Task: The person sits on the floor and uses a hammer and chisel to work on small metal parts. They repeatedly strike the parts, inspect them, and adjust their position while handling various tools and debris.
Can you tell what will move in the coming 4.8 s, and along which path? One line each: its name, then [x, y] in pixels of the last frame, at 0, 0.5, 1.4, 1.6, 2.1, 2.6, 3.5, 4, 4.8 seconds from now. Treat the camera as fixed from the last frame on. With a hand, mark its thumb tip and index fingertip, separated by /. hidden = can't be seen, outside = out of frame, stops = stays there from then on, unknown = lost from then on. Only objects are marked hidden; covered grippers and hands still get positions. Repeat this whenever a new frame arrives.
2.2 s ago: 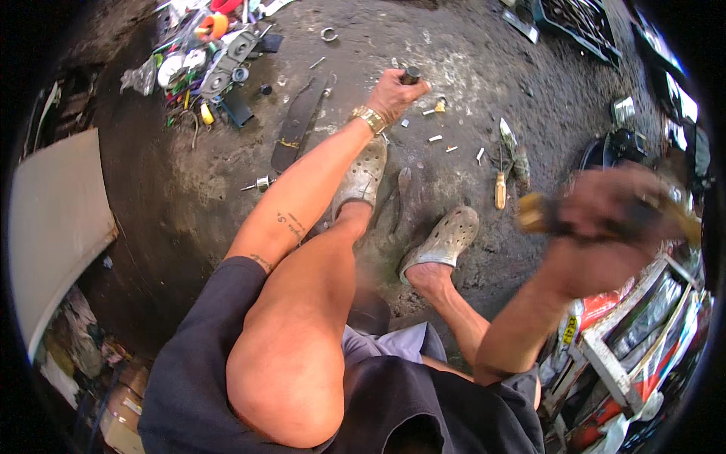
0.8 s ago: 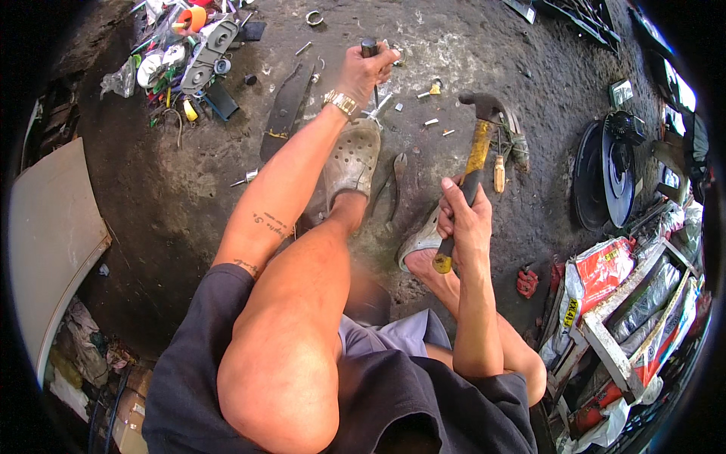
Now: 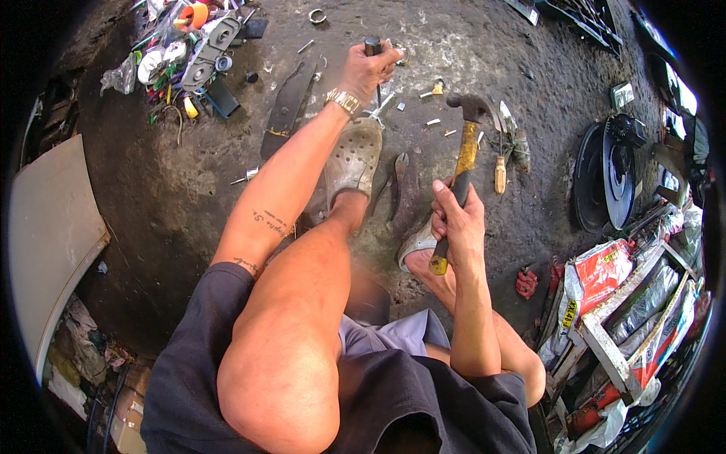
claw hammer with yellow and black handle: [463, 174] [458, 173] [446, 169] [446, 169] [446, 170] [446, 169] [443, 170] [539, 132] [495, 192]
black-handled screwdriver-style chisel: [375, 68] [375, 68] [369, 70] [371, 70] [374, 70] [376, 69] [377, 70] [382, 83] [367, 70]
left hand: [403, 52]/[388, 63] [404, 52]/[389, 61] [397, 53]/[382, 62] [399, 53]/[387, 61] [402, 53]/[390, 64] [405, 53]/[393, 64] [406, 55]/[393, 67] [417, 72]/[402, 80] [399, 54]/[388, 66]
right hand: [436, 184]/[441, 189] [433, 184]/[437, 190] [423, 184]/[427, 187] [423, 184]/[428, 189] [422, 185]/[428, 190] [422, 187]/[427, 190] [421, 187]/[426, 192] [502, 159]/[498, 154] [466, 208]/[470, 226]

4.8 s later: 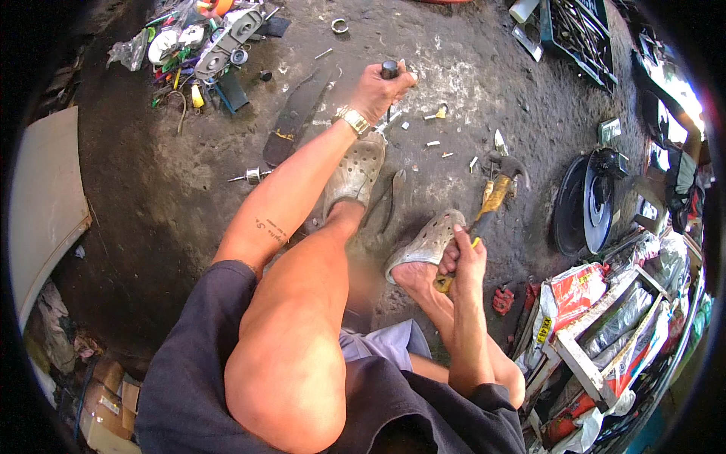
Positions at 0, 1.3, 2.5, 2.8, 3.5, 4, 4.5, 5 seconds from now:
claw hammer with yellow and black handle: [485, 213] [431, 151] [420, 201] [449, 172] [425, 171] [403, 172] [392, 173] [486, 198]
black-handled screwdriver-style chisel: [389, 89] [296, 112] [338, 96] stops
round metal motor housing: [379, 132] [379, 132] [378, 129] [368, 123] [377, 122] [379, 121] [376, 119] [368, 119]
left hand: [417, 77]/[404, 87] [301, 83]/[301, 94] [368, 145]/[368, 113] [359, 142]/[353, 103] [372, 143]/[366, 104] [374, 143]/[367, 103] [372, 141]/[364, 101] [367, 138]/[354, 99]
right hand: [458, 226]/[460, 243] [412, 174]/[421, 185] [397, 223]/[405, 220] [419, 199]/[422, 204] [396, 179]/[396, 187] [390, 178]/[396, 184] [373, 196]/[374, 197] [430, 175]/[434, 188]

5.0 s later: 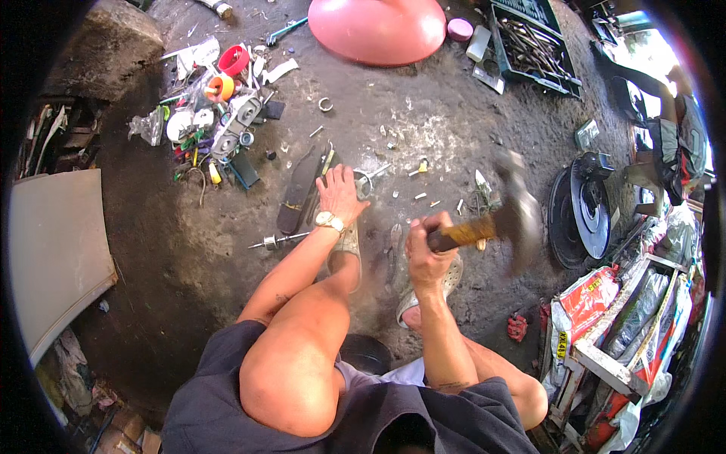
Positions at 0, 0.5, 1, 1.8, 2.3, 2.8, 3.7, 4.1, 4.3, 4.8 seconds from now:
claw hammer with yellow and black handle: [465, 233] [420, 227] [438, 195] [389, 242] [397, 245] stops
round metal motor housing: [360, 184] [354, 175] [359, 162] [325, 180] [339, 136] [381, 194] [316, 182] [217, 169] outside [486, 382]
white plastic gear shaft: [379, 171] [372, 154] [378, 152] [362, 105] [362, 105] hidden hidden hidden hidden hidden
left hand: [364, 200]/[348, 167] [360, 188]/[348, 166] [365, 159]/[352, 157] [316, 157]/[320, 164] [362, 132]/[344, 127] [389, 193]/[390, 180] [312, 179]/[311, 185] [206, 79]/[266, 101] unknown
right hand: [414, 224]/[419, 233] [395, 250]/[399, 256] [407, 199]/[407, 206] [391, 265]/[405, 253] [402, 184]/[404, 176] [419, 219]/[400, 219] unknown

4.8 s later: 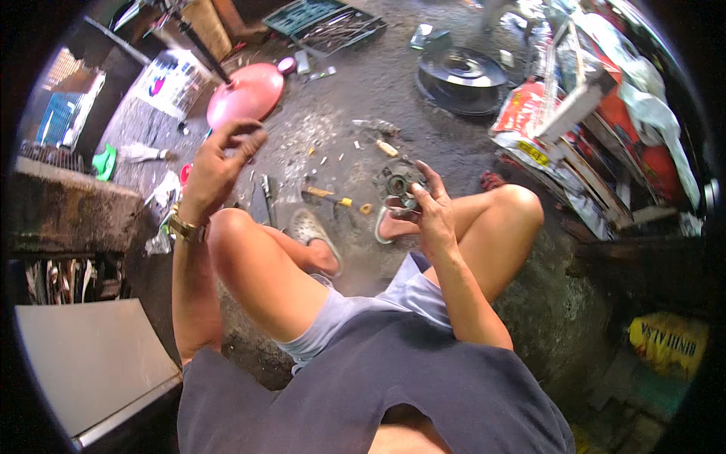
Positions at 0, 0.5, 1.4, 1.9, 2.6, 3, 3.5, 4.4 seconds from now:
round metal motor housing: [400, 185] [286, 220] [213, 180] [240, 149] [280, 199] [310, 171] [320, 187] [323, 193]
dark metal pliers: [344, 218] [344, 218] [327, 190] [289, 187] [310, 228] [321, 205] [334, 208] [332, 219]
left hand: [262, 138]/[261, 132] [277, 212]/[297, 216] [189, 171]/[213, 158] [211, 123]/[252, 117] [278, 211]/[316, 170] [322, 166]/[315, 164] [331, 147]/[324, 175] [319, 170]/[320, 185]
right hand: [414, 188]/[412, 169] [339, 234]/[349, 224] [341, 216]/[322, 208] [316, 227]/[287, 217] [314, 241]/[324, 260] [315, 214]/[322, 228] [329, 219]/[333, 231] [335, 230]/[339, 224]

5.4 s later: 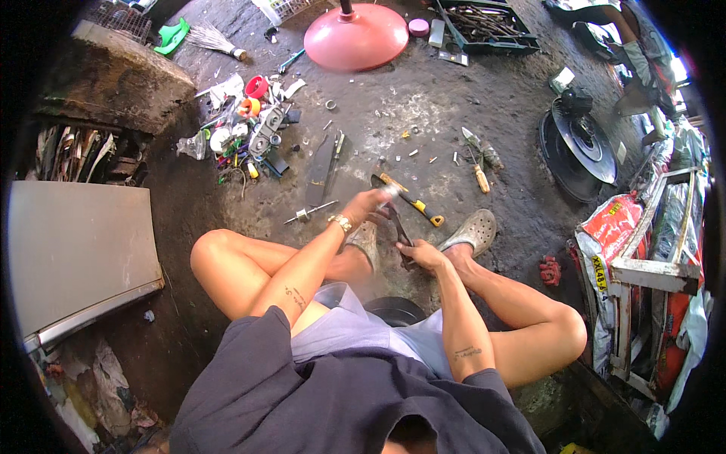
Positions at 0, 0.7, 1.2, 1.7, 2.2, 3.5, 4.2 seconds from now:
claw hammer with yellow and black handle: [407, 197] [407, 197] [431, 206] [432, 204] [432, 197] [432, 127] [476, 82]
black-handled screwdriver-style chisel: [337, 153] [337, 153] [337, 153] [337, 153] [348, 132] [379, 144] [366, 135]
round metal motor housing: [385, 200] [355, 167] [372, 169] stops
dark metal pliers: [400, 230] [458, 170] stops
left hand: [383, 191]/[389, 191] [370, 180]/[335, 171] [357, 174]/[339, 162] [342, 135]/[329, 127] [348, 127]/[349, 129] [390, 147]/[382, 145] [377, 135]/[370, 138]
right hand: [396, 246]/[392, 245] [430, 203]/[441, 191] [437, 220]/[445, 217] [436, 224]/[444, 226] [428, 216]/[437, 220] [440, 126]/[447, 128] [459, 97]/[465, 93]

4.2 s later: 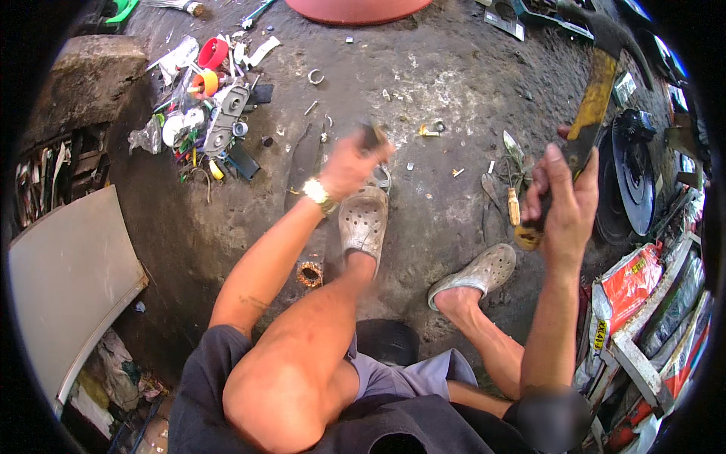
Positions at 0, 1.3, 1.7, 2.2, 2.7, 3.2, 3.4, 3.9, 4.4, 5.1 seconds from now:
claw hammer with yellow and black handle: [581, 136] [458, 194] stops
black-handled screwdriver-style chisel: [371, 145] [282, 184] [340, 277] [460, 438] outside hidden hidden [320, 352] [275, 280] [280, 273]
round metal motor housing: [378, 178] [286, 164] [291, 185] [240, 224] outside hidden hidden hidden hidden hidden
motor rotor on steel shaft: [282, 234] [282, 234] [282, 234] [282, 234] [282, 234] [282, 234] [282, 234] [282, 234] [282, 234] [296, 223]
left hand: [388, 146]/[377, 143] [268, 162]/[294, 158] [284, 174]/[324, 176] [282, 187]/[329, 146] outside/[574, 448] [624, 422]/[634, 377] [625, 423]/[643, 366] [203, 198]/[191, 171] [278, 280]/[275, 283] [298, 230]/[296, 215]
right hand: [545, 149]/[551, 133] [370, 191]/[366, 180] [455, 273]/[459, 267] unknown

